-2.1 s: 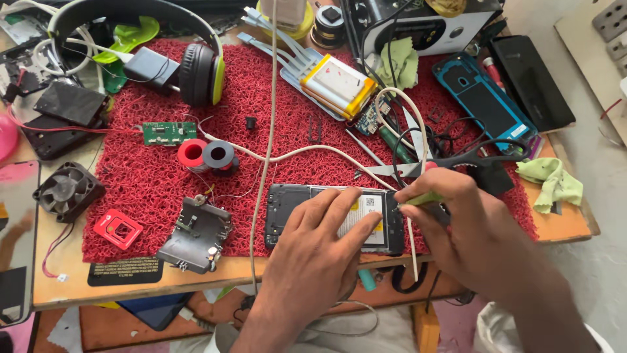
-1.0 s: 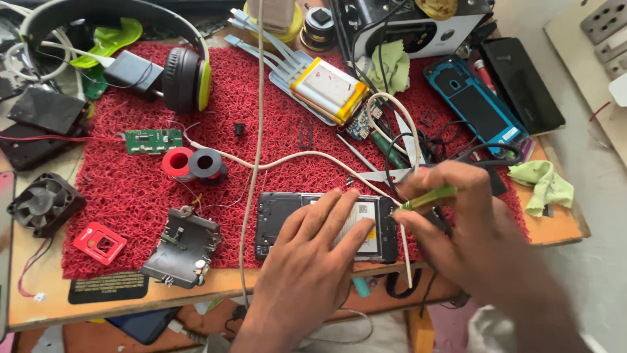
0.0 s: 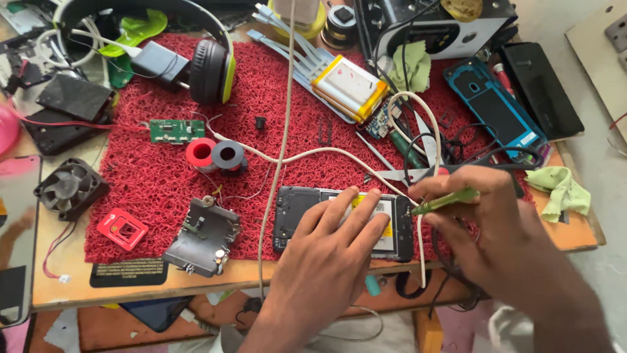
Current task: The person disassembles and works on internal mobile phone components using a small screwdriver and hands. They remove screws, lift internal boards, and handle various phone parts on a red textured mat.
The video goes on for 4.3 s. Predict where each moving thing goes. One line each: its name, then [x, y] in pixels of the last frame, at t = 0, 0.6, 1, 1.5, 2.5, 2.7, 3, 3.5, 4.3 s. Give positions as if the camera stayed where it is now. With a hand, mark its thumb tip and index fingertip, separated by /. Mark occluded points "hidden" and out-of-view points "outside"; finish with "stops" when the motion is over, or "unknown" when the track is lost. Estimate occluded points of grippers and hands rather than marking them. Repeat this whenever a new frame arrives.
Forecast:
small green screwdriver: [444, 201] [445, 212] [240, 215] [241, 224] [558, 275] [557, 280] [563, 281] [555, 276] [507, 250]
left hand: [365, 256]/[379, 213] [367, 257]/[377, 222] [333, 297]/[338, 273] [168, 301]/[164, 290] [196, 231]/[181, 231] [191, 234]/[177, 229] [206, 232]/[195, 226] [437, 240]/[435, 236] [426, 248]/[432, 235]
right hand: [429, 214]/[457, 181] [411, 215]/[458, 195] [230, 234]/[251, 186] [224, 235]/[258, 203] [541, 276]/[536, 264] [535, 280]/[528, 264] [533, 276]/[538, 271] [527, 273]/[603, 267] [477, 255]/[538, 242]

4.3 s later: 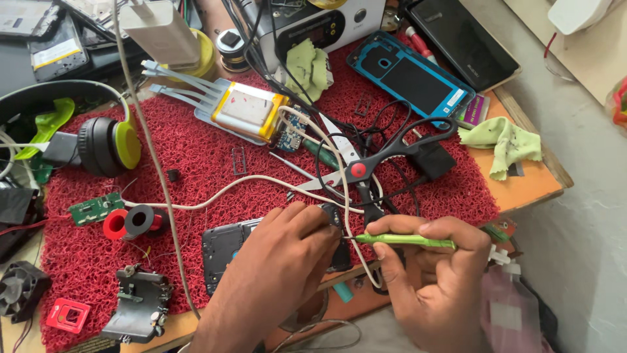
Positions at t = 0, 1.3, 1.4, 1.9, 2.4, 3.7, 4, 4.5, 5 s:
small green screwdriver: [404, 239] [405, 235] [403, 236] [392, 231] [362, 237] [349, 224] [340, 227] [323, 248] [324, 252]
left hand: [328, 257]/[333, 241] [326, 257]/[323, 246] [325, 257]/[323, 245] [300, 267]/[287, 233] [236, 267]/[210, 235] [268, 294]/[213, 224] stops
right hand: [381, 250]/[427, 225] [384, 245]/[435, 215] [384, 246]/[434, 217] [373, 242]/[414, 211] [348, 249]/[374, 219] [328, 237]/[352, 200] [320, 239]/[338, 206] [321, 262]/[326, 228] [312, 259]/[321, 232]

